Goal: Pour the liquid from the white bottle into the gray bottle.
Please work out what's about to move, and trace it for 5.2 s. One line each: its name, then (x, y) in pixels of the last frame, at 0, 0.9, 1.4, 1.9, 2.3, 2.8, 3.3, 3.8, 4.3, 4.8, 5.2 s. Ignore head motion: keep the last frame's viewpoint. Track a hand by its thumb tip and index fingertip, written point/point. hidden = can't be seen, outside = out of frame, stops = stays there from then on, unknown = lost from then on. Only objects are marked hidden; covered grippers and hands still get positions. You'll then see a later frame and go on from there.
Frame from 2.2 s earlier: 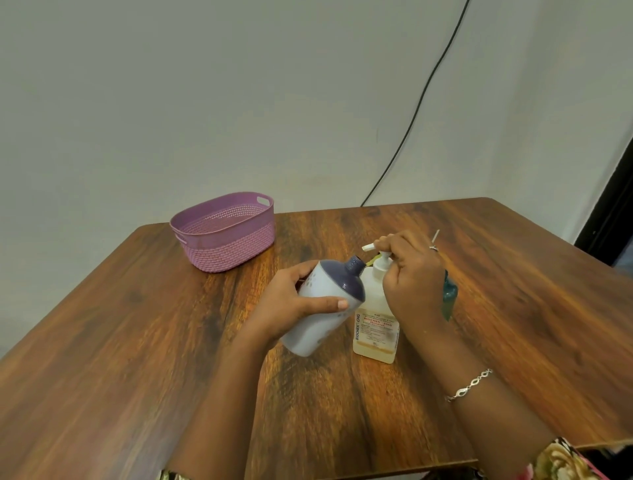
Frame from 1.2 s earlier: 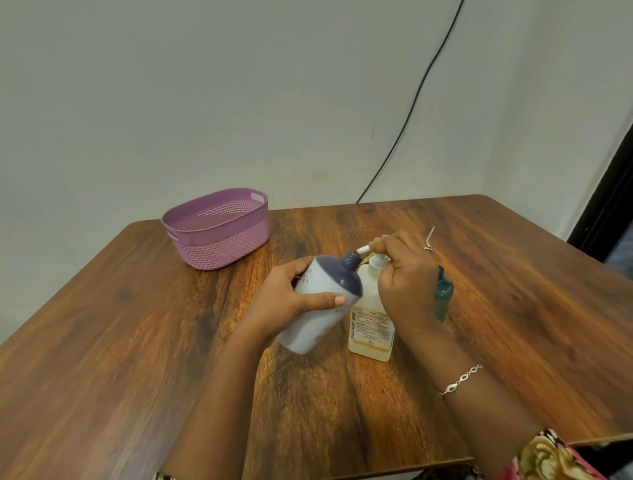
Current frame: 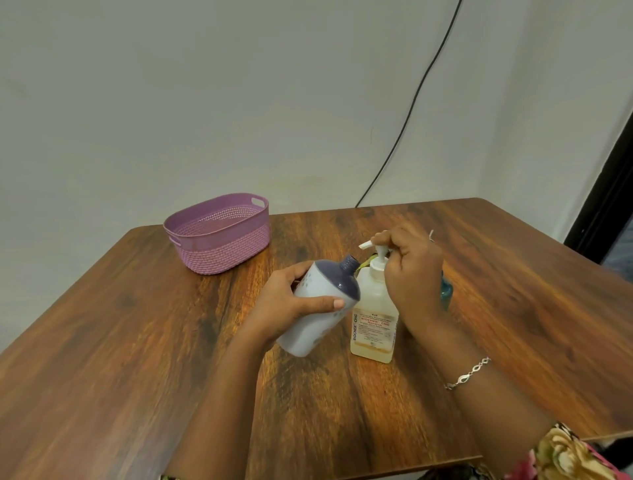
right hand: (395, 240)/(374, 240) (396, 246)/(375, 246) (396, 245)/(373, 245) (393, 241)/(374, 243) (393, 249)/(376, 252) (390, 255)/(376, 258) (394, 245)/(375, 247) (394, 252)/(375, 254) (389, 247)/(378, 247) (391, 249)/(378, 252) (391, 238)/(377, 246)

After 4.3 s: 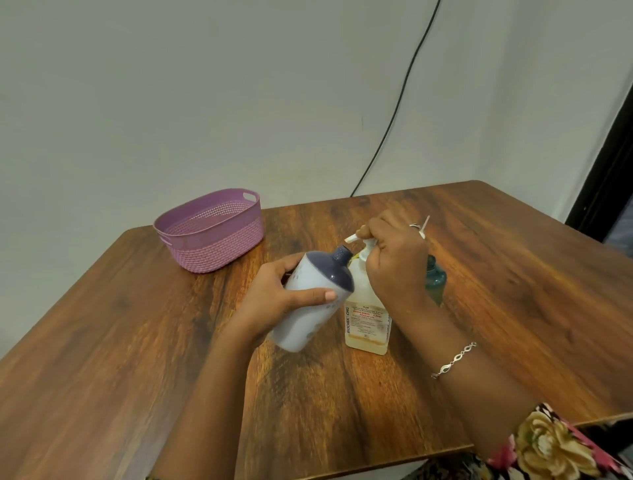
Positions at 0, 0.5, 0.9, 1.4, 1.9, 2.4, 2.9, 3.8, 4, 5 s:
gray bottle with dark blue top: (313, 299) (312, 295) (311, 297) (311, 295) (311, 298) (315, 296) (306, 288) (258, 306) (260, 309) (267, 319)
left hand: (335, 299)/(331, 263) (333, 293)/(331, 258) (334, 295)/(331, 260) (332, 295)/(331, 260) (336, 300)/(331, 261) (337, 300)/(329, 257) (320, 297)/(304, 246) (270, 313)/(249, 272) (275, 314)/(249, 276) (280, 320)/(252, 288)
right hand: (375, 237)/(364, 237) (378, 239)/(364, 243) (377, 228)/(363, 237) (378, 235)/(364, 246) (380, 236)/(363, 244) (387, 245)/(361, 230) (362, 251)/(352, 205) (255, 311)/(270, 257) (258, 312)/(270, 262) (265, 322)/(272, 276)

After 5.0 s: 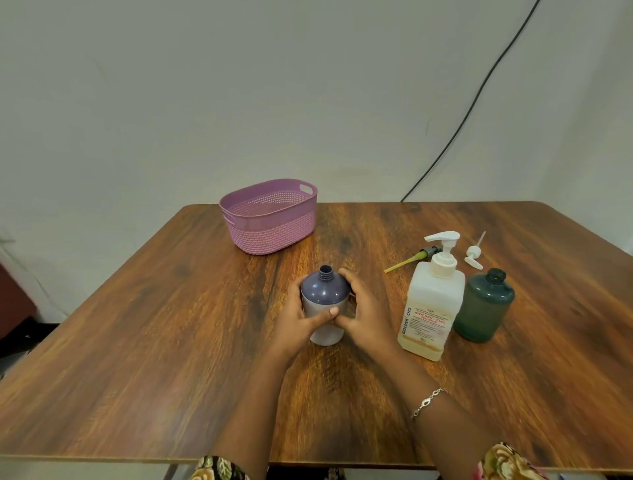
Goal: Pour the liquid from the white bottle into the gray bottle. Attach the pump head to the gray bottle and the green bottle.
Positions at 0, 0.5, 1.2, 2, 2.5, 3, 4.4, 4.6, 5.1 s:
white pump head with tube: (474, 251) (474, 251) (474, 251) (474, 251) (474, 251) (482, 252) (443, 121) (398, 129) (334, 185)
left hand: (342, 308)/(316, 274) (347, 296)/(291, 250) (440, 314)/(422, 257) (552, 221)/(530, 196) unknown
right hand: (326, 309)/(336, 265) (331, 306)/(344, 262) (428, 313)/(423, 286) (564, 252)/(552, 238) (506, 259)/(492, 250) (483, 251)/(469, 244) (443, 116)/(438, 113) (395, 117)/(391, 107) (329, 175)/(325, 162)

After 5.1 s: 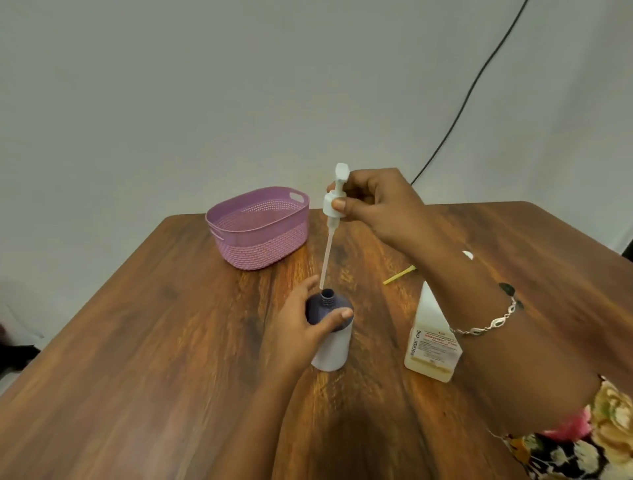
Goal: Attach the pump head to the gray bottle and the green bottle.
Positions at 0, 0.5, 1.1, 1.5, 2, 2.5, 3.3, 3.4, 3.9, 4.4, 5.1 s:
white pump head with tube: (334, 205) (323, 268) (326, 291) stops
left hand: (353, 306)/(326, 276) (359, 315)/(331, 288) (350, 316)/(329, 290) (350, 316)/(328, 289) (348, 317)/(328, 291) (348, 318)/(328, 292) (345, 317)/(328, 291) (346, 317)/(329, 290) (347, 316)/(328, 289) (347, 316)/(327, 290) (481, 334)/(447, 288)
right hand: (332, 198)/(325, 183) (319, 265)/(313, 256) (323, 293)/(314, 283) (319, 301)/(323, 282) (318, 304)/(319, 279) (325, 302)/(321, 276) (318, 304)/(319, 278) (318, 304)/(319, 279) (320, 303)/(319, 284) (317, 302)/(319, 283) (478, 302)/(468, 291)

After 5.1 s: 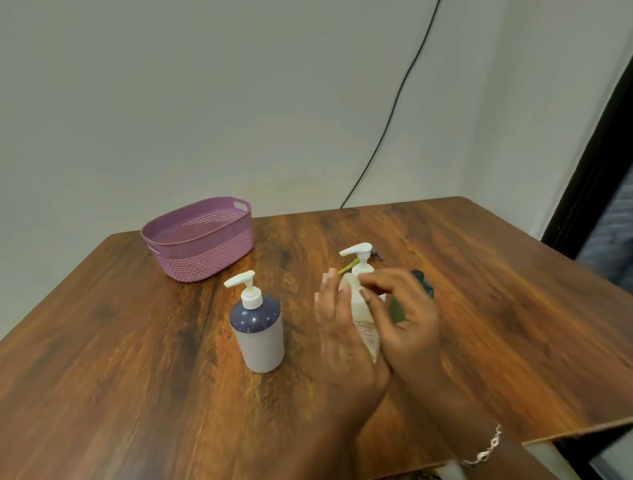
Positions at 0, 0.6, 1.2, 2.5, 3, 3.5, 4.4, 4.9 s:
green pump head with yellow tube: (356, 262) (356, 262) (366, 255) (463, 207) (451, 209) (433, 235) (421, 267) (416, 270)
left hand: (377, 315)/(343, 277) (481, 320)/(426, 269) (443, 302)/(394, 266) (434, 299)/(393, 273) (432, 301)/(393, 271) (432, 300)/(393, 271) (440, 293)/(396, 266) (432, 295)/(404, 270)
right hand: (366, 286)/(358, 277) (442, 245)/(437, 240) (376, 255)/(370, 249) (456, 221)/(447, 209) (445, 226)/(435, 210) (429, 252)/(419, 237) (430, 287)/(411, 251) (408, 287)/(413, 268)

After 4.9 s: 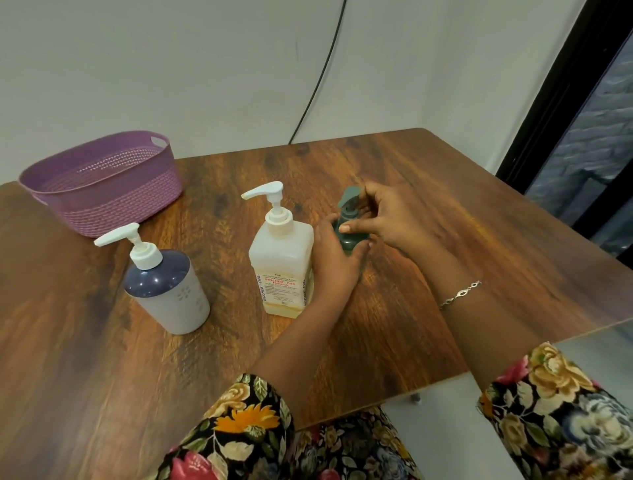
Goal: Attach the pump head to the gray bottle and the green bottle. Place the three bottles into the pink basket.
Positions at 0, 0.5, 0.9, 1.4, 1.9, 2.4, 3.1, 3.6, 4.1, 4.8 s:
left hand: (368, 238)/(340, 212) (369, 239)/(339, 212) (371, 237)/(338, 209) (369, 239)/(338, 212) (367, 239)/(337, 211) (368, 239)/(338, 212) (364, 239)/(337, 211) (366, 241)/(338, 212) (360, 240)/(338, 217) (374, 245)/(332, 196)
right hand: (340, 231)/(347, 209) (341, 230)/(339, 208) (353, 220)/(340, 197) (340, 232)/(345, 205) (340, 230)/(342, 202) (344, 231)/(340, 202) (345, 230)/(345, 197) (344, 232)/(336, 198) (341, 229)/(343, 198) (355, 229)/(357, 199)

